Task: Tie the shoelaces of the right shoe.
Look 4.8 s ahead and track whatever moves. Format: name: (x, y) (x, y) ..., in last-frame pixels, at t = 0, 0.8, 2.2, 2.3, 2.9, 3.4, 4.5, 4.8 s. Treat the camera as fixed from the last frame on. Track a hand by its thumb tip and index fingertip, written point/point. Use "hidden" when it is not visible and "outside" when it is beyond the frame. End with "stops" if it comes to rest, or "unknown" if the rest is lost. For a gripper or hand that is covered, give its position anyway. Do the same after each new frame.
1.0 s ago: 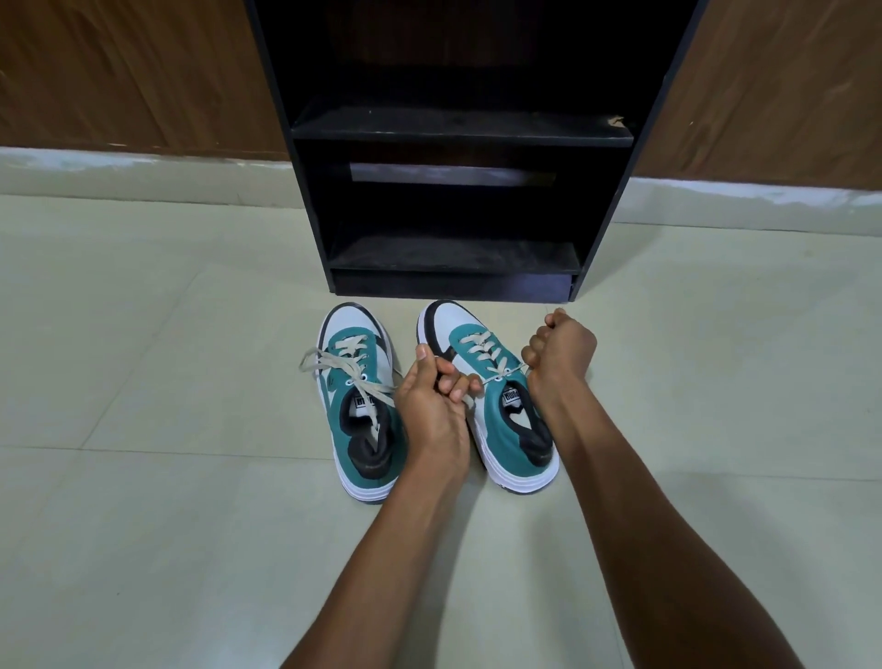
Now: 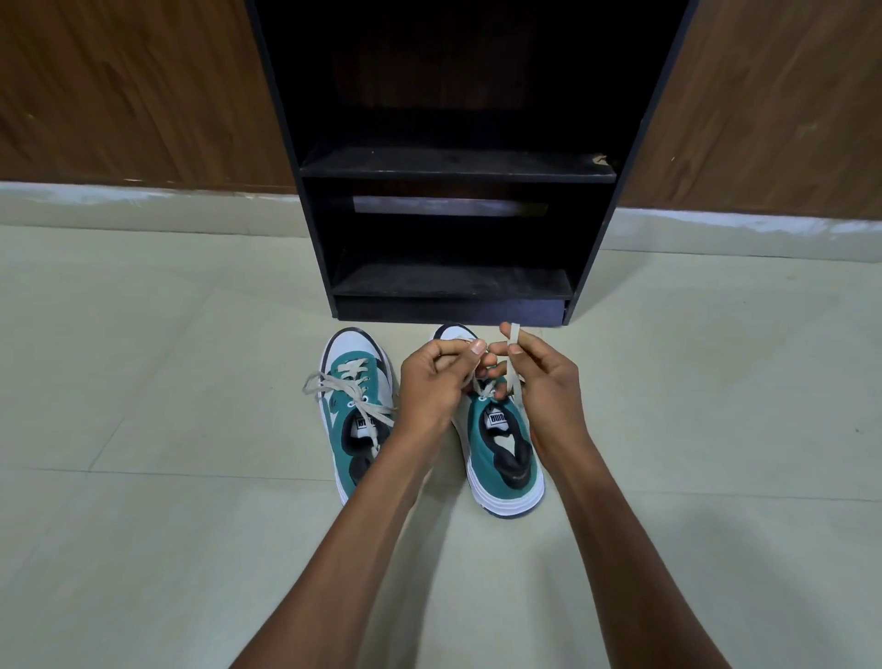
left hand: (481, 350)/(481, 354) (496, 360)/(487, 352) (476, 384)/(483, 382) (478, 378)/(476, 375) (476, 374)/(469, 369) (476, 374)/(470, 368) (444, 337)/(455, 349) (423, 348)/(448, 351)
right hand: (515, 350)/(499, 329) (496, 365)/(491, 353) (512, 351)/(516, 348) (517, 356)/(522, 343) (486, 391)/(498, 378) (528, 376)/(517, 380) (544, 370)/(531, 382) (558, 367)/(532, 388)

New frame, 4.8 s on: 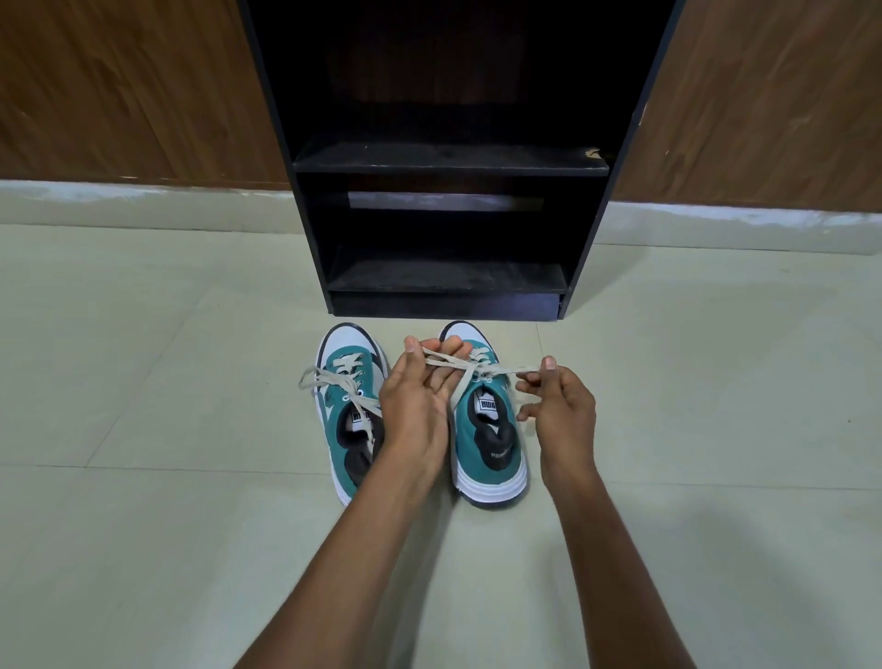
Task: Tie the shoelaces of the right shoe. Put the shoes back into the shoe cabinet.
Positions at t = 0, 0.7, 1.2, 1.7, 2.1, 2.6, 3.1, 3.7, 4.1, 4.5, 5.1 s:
teal and white sneaker: (354, 410) (354, 410) (354, 410) (354, 410) (354, 410) (354, 410) (351, 411) (359, 305) outside outside outside
teal and white sneaker: (484, 411) (498, 414) (492, 418) (492, 415) (489, 416) (484, 415) (456, 407) (452, 335) outside outside outside
left hand: (417, 342)/(442, 345) (436, 360)/(461, 374) (433, 367)/(455, 382) (442, 379)/(463, 396) (440, 382)/(461, 395) (439, 404)/(432, 395) (406, 481)/(374, 445) (406, 449)/(390, 413) outside outside outside
right hand: (551, 360)/(526, 381) (532, 310)/(522, 329) (510, 318)/(517, 343) (503, 315)/(516, 340) (502, 316)/(514, 341) (490, 406)/(514, 390) (455, 495)/(465, 433) (447, 445)/(436, 421) (620, 15)/outside outside outside

